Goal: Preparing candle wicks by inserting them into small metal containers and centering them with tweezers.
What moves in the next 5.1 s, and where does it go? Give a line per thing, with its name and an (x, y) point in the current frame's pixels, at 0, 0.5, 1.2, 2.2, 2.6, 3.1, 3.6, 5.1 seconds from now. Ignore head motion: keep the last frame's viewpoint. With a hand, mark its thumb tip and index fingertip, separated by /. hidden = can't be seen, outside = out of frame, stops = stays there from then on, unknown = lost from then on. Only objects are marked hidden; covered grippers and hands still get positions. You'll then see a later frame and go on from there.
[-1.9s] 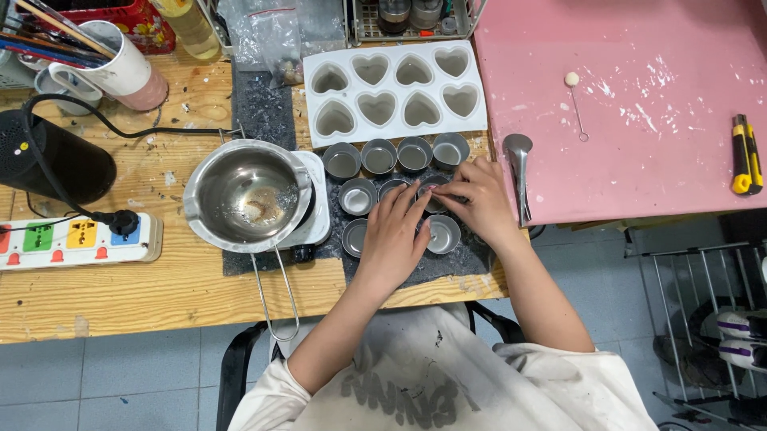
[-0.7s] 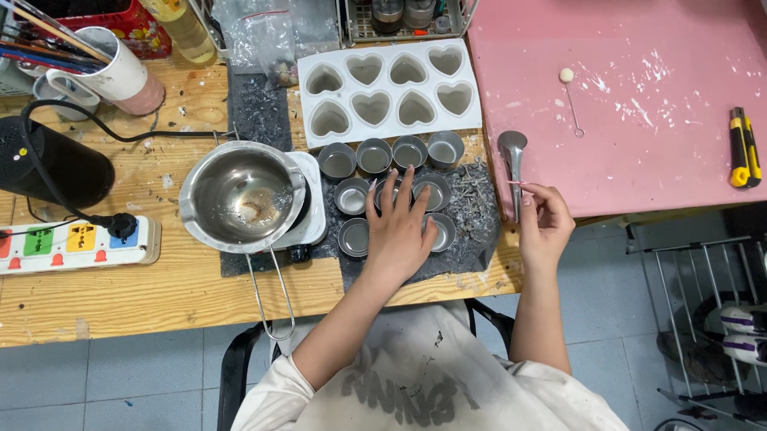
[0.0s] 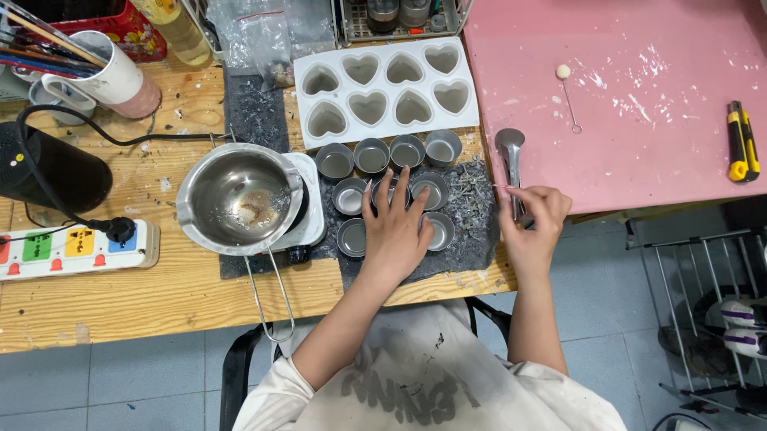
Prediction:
small candle wick with metal base: hidden hidden hidden (476, 157) (499, 206) (488, 202) (457, 208) (442, 218)
left hand: (426, 221)/(424, 191) (428, 220)/(421, 187) (477, 278)/(479, 249) (480, 275)/(474, 235) (474, 243)/(468, 216) (486, 215)/(474, 215) (446, 197)/(451, 213) (435, 231)/(437, 215)
right hand: (504, 202)/(509, 190) (486, 189)/(488, 182) (476, 163)/(475, 154) (479, 155)/(481, 147) (507, 190)/(509, 185) (490, 205)/(497, 195) (490, 202)/(500, 193) (449, 220)/(455, 213)

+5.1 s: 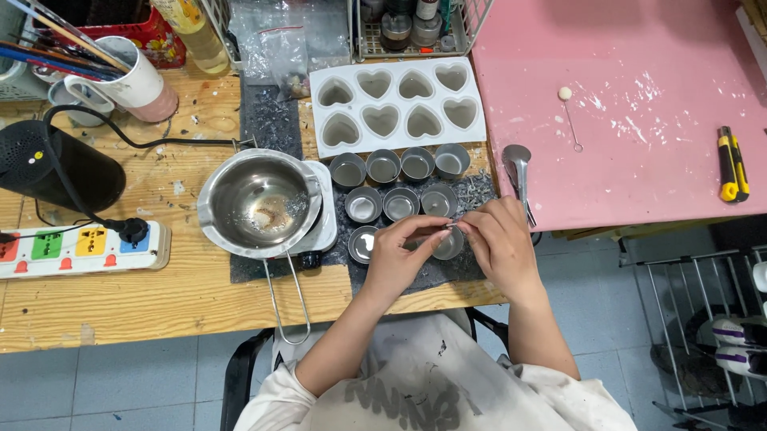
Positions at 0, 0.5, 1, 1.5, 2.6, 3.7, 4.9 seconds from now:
small candle wick with metal base: (452, 224) (438, 221) (429, 218) (424, 213) (416, 213) (400, 201) (403, 203)
left hand: (444, 236)/(447, 221) (434, 235)/(432, 220) (426, 231)/(424, 217) (425, 228)/(419, 205) (417, 223)/(412, 203) (404, 237)/(394, 203) (404, 237)/(396, 202)
right hand: (459, 226)/(465, 219) (444, 225)/(445, 214) (437, 219)/(438, 207) (438, 217)/(433, 208) (428, 220)/(427, 206) (407, 209)/(404, 199) (493, 193)/(482, 187)

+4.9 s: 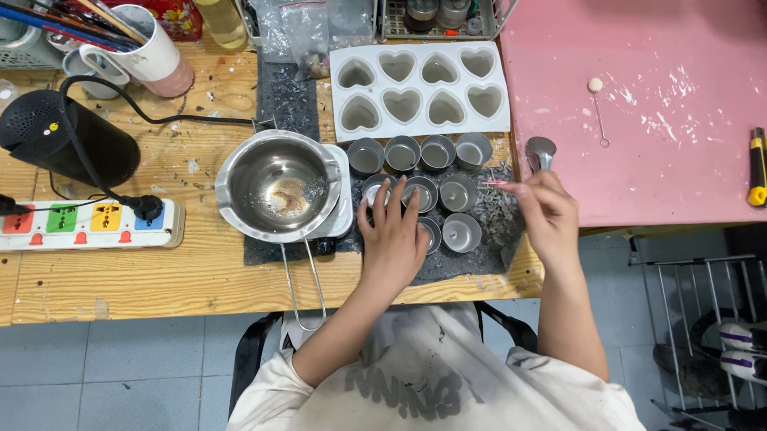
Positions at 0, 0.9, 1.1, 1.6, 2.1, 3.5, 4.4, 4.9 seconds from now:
small candle wick with metal base: hidden hidden (502, 230) (510, 225) (515, 213) (525, 230) (530, 221) (510, 230)
left hand: (420, 229)/(414, 193) (420, 230)/(417, 195) (421, 229)/(416, 195) (420, 228)/(414, 195) (418, 229)/(415, 195) (515, 235)/(519, 227) (519, 236)/(531, 207) (497, 242)/(502, 228)
right hand: (516, 188)/(505, 182) (494, 243)/(513, 221) (499, 237)/(509, 223) (516, 222)/(529, 217) (515, 221)/(532, 217) (538, 233)/(532, 230) (538, 231)/(542, 229) (512, 238)/(520, 233)

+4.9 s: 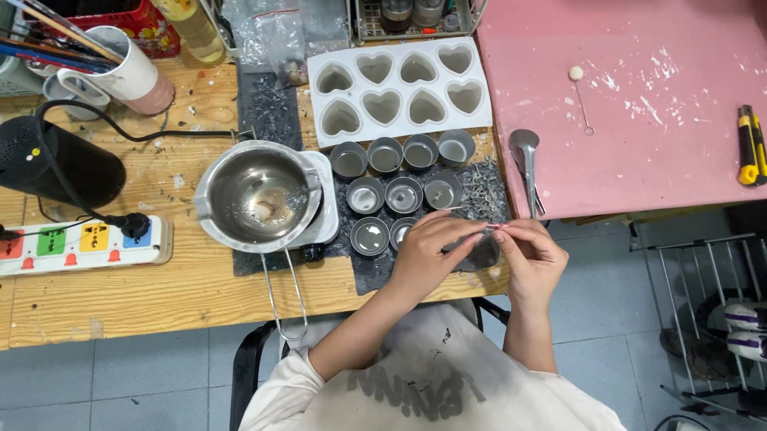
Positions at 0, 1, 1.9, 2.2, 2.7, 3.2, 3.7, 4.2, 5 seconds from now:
small candle wick with metal base: (491, 226) (449, 219) (465, 189) (456, 148) (448, 142) (448, 142) (451, 150) stops
left hand: (479, 240)/(483, 225) (445, 230)/(443, 213) (448, 217)/(438, 189) (444, 190)/(434, 154) (441, 186)/(441, 139) (441, 186)/(441, 141) (441, 184)/(441, 143) (444, 176)/(444, 143) (443, 175)/(442, 145)
right hand: (496, 234)/(503, 229) (458, 226)/(466, 216) (475, 197)/(481, 185) (463, 153)/(466, 143) (452, 151)/(455, 143) (452, 151)/(454, 144) (470, 143)/(471, 138) (519, 176)/(516, 165) (492, 241)/(505, 220)

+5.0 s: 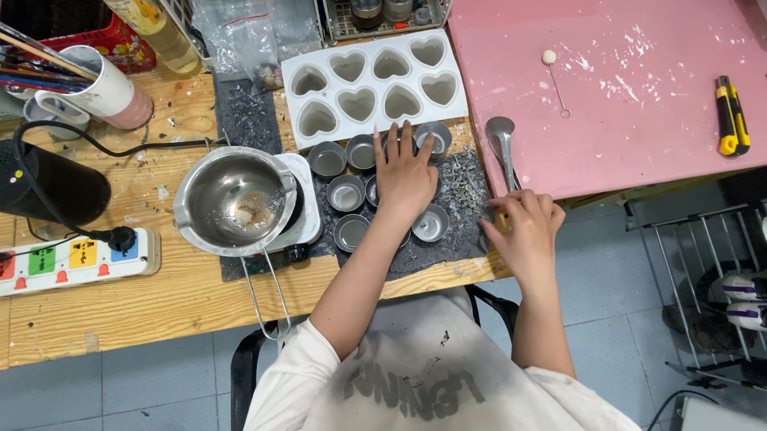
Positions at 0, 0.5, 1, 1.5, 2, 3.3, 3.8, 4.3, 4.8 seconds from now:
small candle wick with metal base: hidden (488, 216) (483, 216) (485, 215) (487, 219) (504, 215) (471, 219) (439, 218) (415, 212)
left hand: (429, 165)/(427, 135) (440, 201)/(442, 168) (476, 225)/(471, 209) (480, 222)/(478, 207) (471, 215)/(482, 214) (471, 196)/(479, 167) (463, 228)/(467, 211) (426, 229)/(425, 214) (411, 223)/(405, 209)
right hand: (482, 226)/(493, 204) (482, 219)/(489, 215) (480, 226)/(497, 217) (486, 218)/(488, 222) (503, 221)/(495, 227) (520, 212)/(510, 228) (485, 218)/(481, 220) (447, 216)/(450, 214) (425, 217)/(428, 204)

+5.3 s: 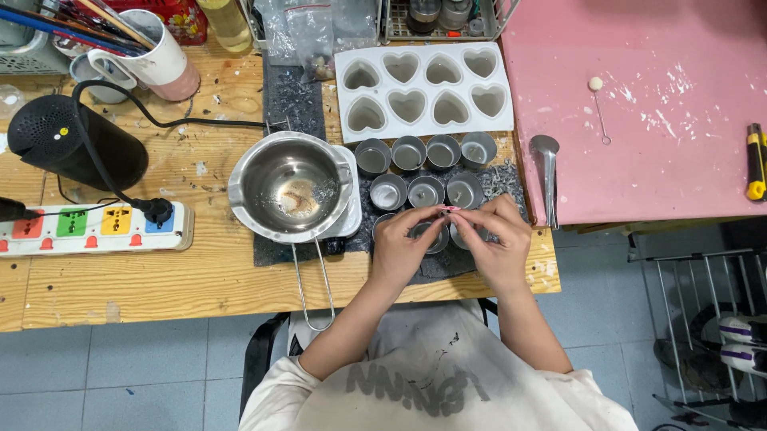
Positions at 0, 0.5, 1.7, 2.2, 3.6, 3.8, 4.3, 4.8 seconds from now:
small candle wick with metal base: (447, 212) (445, 213) (387, 190) stops
left hand: (442, 222)/(440, 205) (441, 224)/(437, 210) (417, 266)/(381, 219) (417, 265)/(378, 217) (417, 264)/(378, 215) (415, 264)/(379, 214) (445, 267)/(438, 223) (507, 273)/(506, 238)
right hand: (452, 220)/(457, 207) (453, 222)/(455, 208) (400, 195)/(393, 185) (391, 196)/(388, 187) (411, 188)/(403, 171) (485, 169)/(486, 151) (518, 219)/(520, 190) (509, 193)/(509, 166)

